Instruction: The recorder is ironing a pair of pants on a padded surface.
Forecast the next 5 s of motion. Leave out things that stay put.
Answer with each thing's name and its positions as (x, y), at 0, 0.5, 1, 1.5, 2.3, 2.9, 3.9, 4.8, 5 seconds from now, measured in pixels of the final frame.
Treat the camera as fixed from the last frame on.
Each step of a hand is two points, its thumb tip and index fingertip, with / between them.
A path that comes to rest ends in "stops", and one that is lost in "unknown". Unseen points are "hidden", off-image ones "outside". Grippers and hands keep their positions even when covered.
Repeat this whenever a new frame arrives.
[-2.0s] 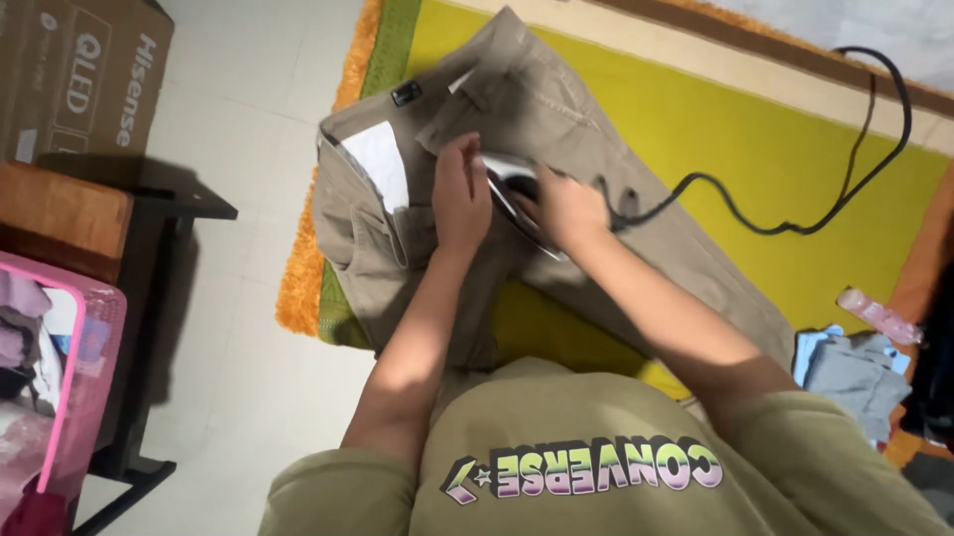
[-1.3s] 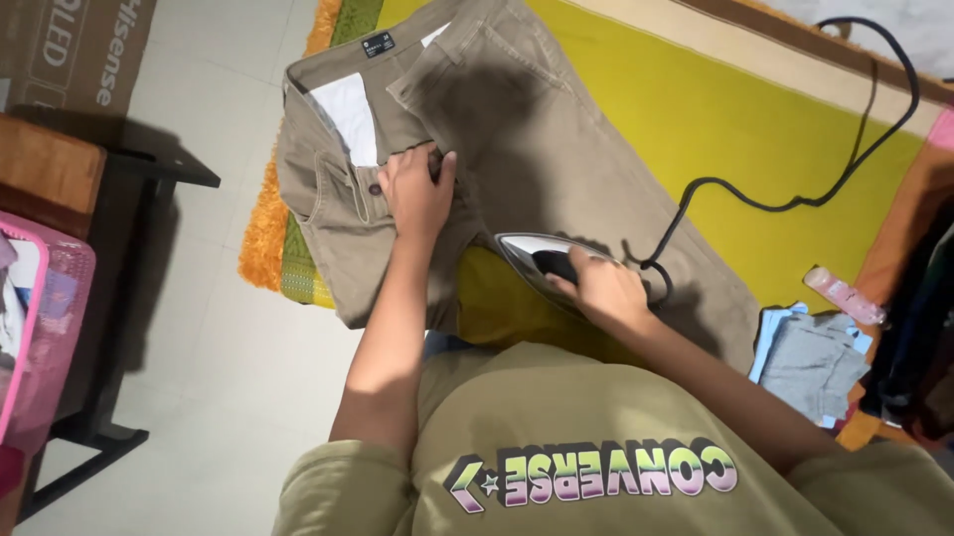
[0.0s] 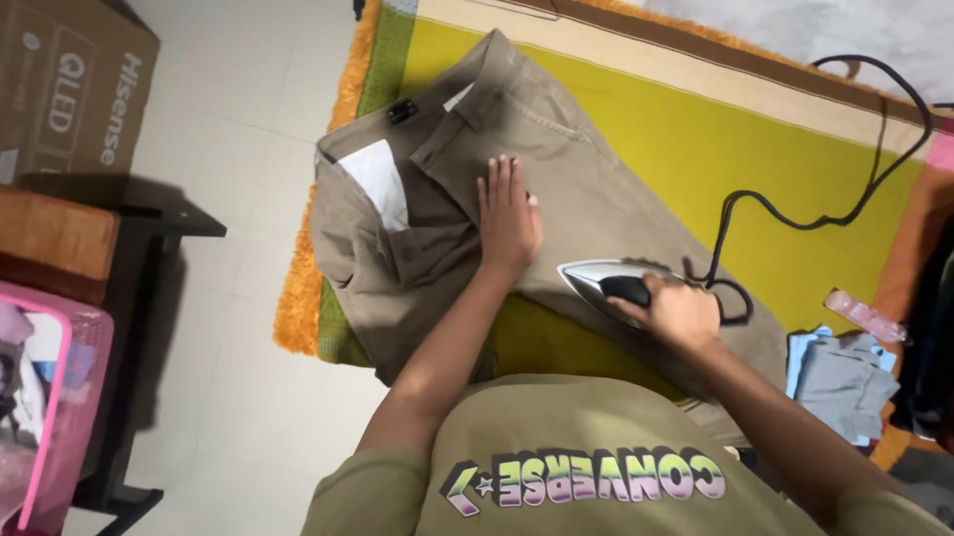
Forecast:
khaki pants: (529, 238) (529, 238) (529, 238) (529, 238) (529, 238) (529, 238) (548, 219) (505, 165) (523, 151)
black and silver corded iron: (626, 292) (623, 230) (600, 195) (697, 191) (710, 322) (717, 286) (869, 179) stops
left hand: (530, 197)/(516, 162) (525, 198)/(496, 157) (528, 196)/(489, 158) (587, 215)/(566, 168) (589, 210)/(576, 166) (602, 244)/(601, 242) (584, 265)/(583, 250) (430, 161)/(432, 176) (506, 214)/(492, 217)
right hand: (607, 301)/(640, 282) (604, 237)/(636, 218) (572, 211)/(603, 193) (647, 199)/(687, 204) (665, 335)/(691, 321) (663, 293)/(691, 276) (706, 167)/(739, 141) (692, 148)/(694, 138) (728, 261)/(720, 268)

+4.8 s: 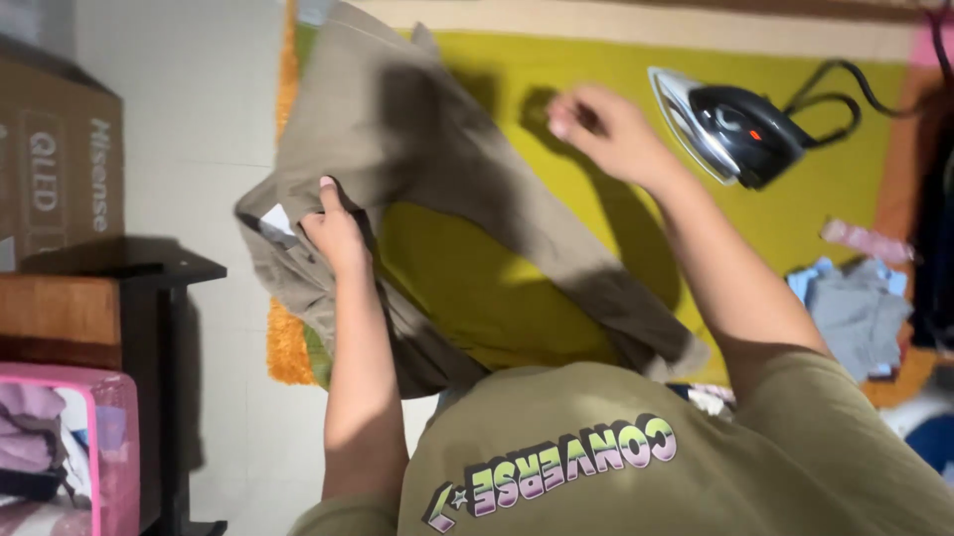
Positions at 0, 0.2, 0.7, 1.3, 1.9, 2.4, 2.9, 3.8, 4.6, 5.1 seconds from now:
khaki pants: (410, 171) (413, 156) (422, 172) (446, 163) (452, 181) (447, 183) (458, 182) (447, 177) (405, 171) (384, 168)
black and silver corded iron: (726, 130) (726, 130) (726, 130) (726, 130) (726, 130) (726, 130) (726, 130) (708, 105) (496, 131) (469, 148)
left hand: (323, 182)/(334, 196) (410, 222)/(396, 227) (554, 264)/(548, 266) (349, 173)/(345, 184) (365, 208)/(363, 215) (367, 209)/(362, 221) (346, 202)/(345, 231) (588, 238)/(603, 194) (375, 8)/(359, 7) outside
right hand: (556, 128)/(560, 118) (651, 231)/(646, 239) (628, 359)/(643, 303) (727, 295)/(740, 277) (746, 253)/(756, 252) (740, 265)/(739, 272) (737, 311)/(779, 275) (709, 102)/(730, 61) (488, 131)/(520, 122) (471, 171)/(502, 147)

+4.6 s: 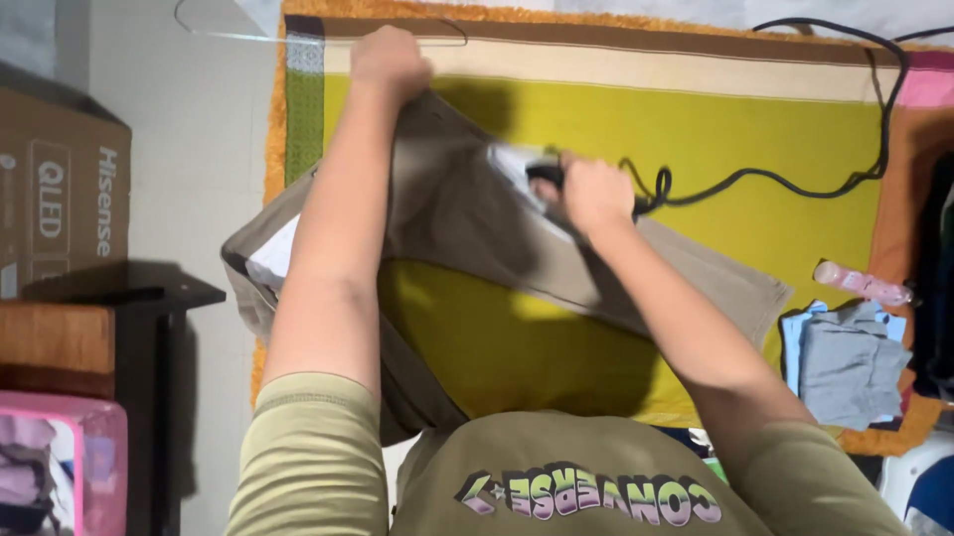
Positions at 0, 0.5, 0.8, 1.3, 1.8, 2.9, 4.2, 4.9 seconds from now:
khaki pants: (447, 216) (426, 211) (423, 210) (422, 210) (422, 210) (443, 204) (406, 219) (391, 210)
black and silver corded iron: (552, 189) (504, 192) (469, 137) (475, 172) (556, 253) (481, 267) (404, 275) (390, 252)
left hand: (430, 65)/(413, 63) (364, 50)/(346, 42) (344, 37)/outside (425, 201)/(407, 181) (429, 265)/(425, 270) (409, 242)/(409, 253) (331, 164)/(278, 150) (289, 147)/(273, 133)
right hand: (536, 184)/(566, 176) (517, 221)/(547, 198) (481, 152)/(508, 138) (491, 185)/(519, 167) (561, 234)/(580, 205) (468, 231)/(460, 213) (433, 264)/(421, 245) (434, 262)/(426, 233)

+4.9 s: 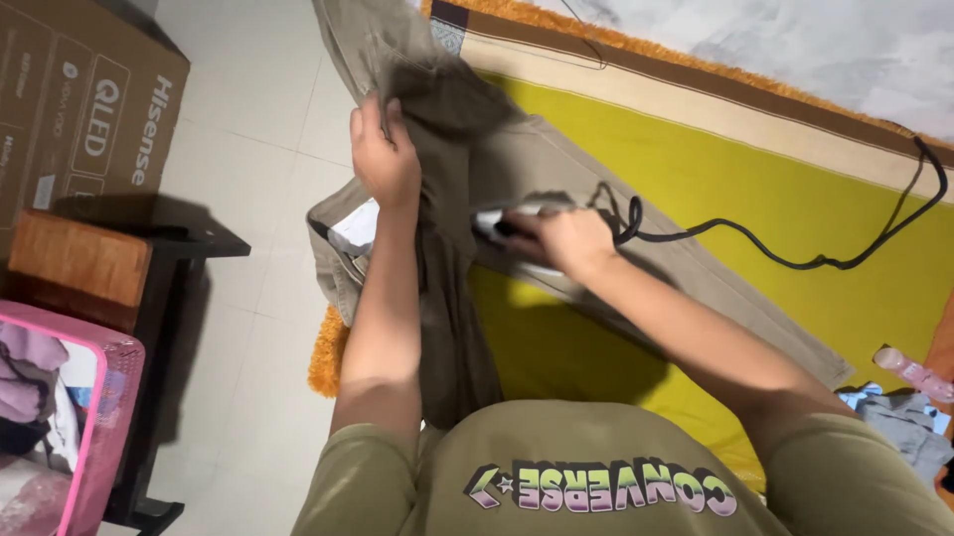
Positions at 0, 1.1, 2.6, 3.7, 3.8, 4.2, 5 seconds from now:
khaki pants: (484, 194) (497, 221) (525, 212) (522, 226) (528, 227) (526, 224) (521, 218)
black and silver corded iron: (529, 235) (549, 169) (688, 237) (663, 320) (642, 304) (684, 305) (643, 198)
left hand: (395, 110)/(382, 93) (488, 67)/(488, 38) (573, 292)/(555, 281) (523, 257)/(514, 269) (518, 255)/(511, 261) (509, 252)/(502, 269) (560, 272)/(554, 285)
right hand: (511, 253)/(505, 223) (539, 162)/(548, 136) (679, 236)/(696, 212) (652, 327)/(657, 303) (632, 315)/(638, 290) (675, 325)/(702, 303) (630, 204)/(663, 194)

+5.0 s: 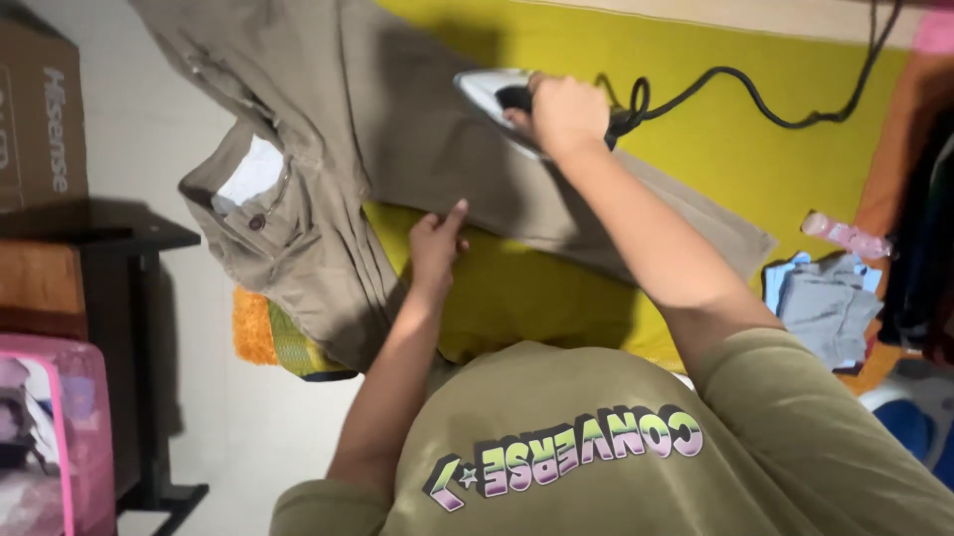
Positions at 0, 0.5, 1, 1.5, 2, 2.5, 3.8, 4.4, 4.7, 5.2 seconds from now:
black and silver corded iron: (519, 109) (549, 94) (650, 162) (733, 166) (611, 245) (628, 258) (601, 164) (561, 158) (562, 178) (611, 258)
left hand: (458, 206)/(457, 221) (456, 215)/(453, 226) (473, 195)/(462, 195) (471, 167)/(477, 157) (439, 186)/(432, 203) (434, 195)/(424, 196) (446, 191)/(428, 194) (441, 189)/(429, 197) (438, 193)/(429, 199) (430, 195)/(422, 188)
right hand: (506, 118)/(539, 101) (517, 105)/(551, 85) (596, 157)/(631, 145) (665, 141)/(708, 131) (561, 239)/(592, 221) (595, 253)/(629, 234) (575, 158)/(610, 134) (529, 154)/(561, 136) (530, 178)/(559, 160) (563, 254)/(594, 237)

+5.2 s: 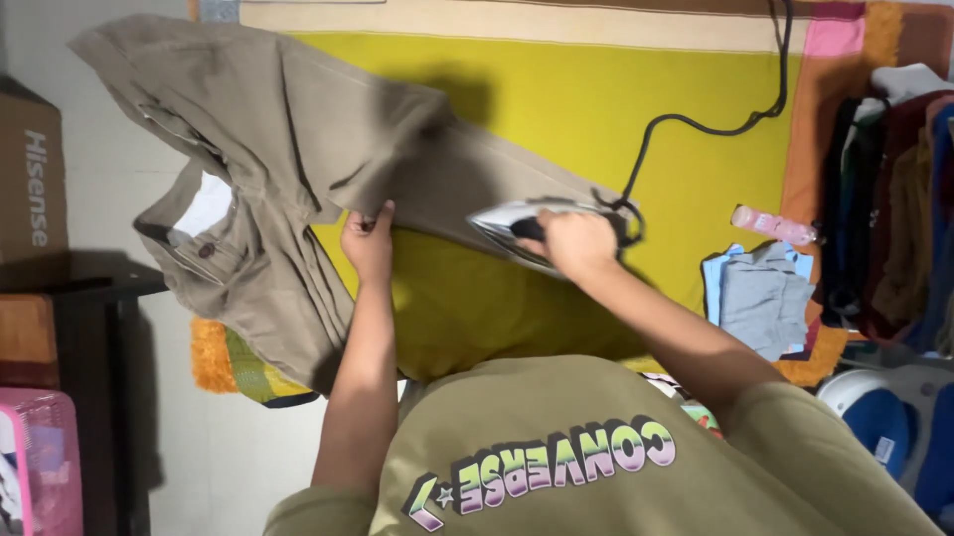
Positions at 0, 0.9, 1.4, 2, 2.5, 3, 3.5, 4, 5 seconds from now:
khaki pants: (350, 171) (363, 161) (332, 160) (311, 210) (402, 135) (430, 138) (433, 160) (477, 34) (409, 210)
black and silver corded iron: (537, 234) (587, 59) stops
left hand: (388, 204)/(380, 198) (414, 240)/(402, 224) (215, 230)/(198, 204) outside (201, 179)/(197, 180) (162, 167)/(137, 168) (182, 157)/(183, 155) outside (390, 187)/(404, 170)
right hand: (519, 250)/(548, 232) (523, 190)/(551, 116) (422, 264)/(440, 248) (514, 195)/(514, 189) (591, 153)/(598, 151) (735, 163)/(730, 160) (533, 250)/(551, 206) (851, 111)/(852, 85) (627, 234)/(626, 204)

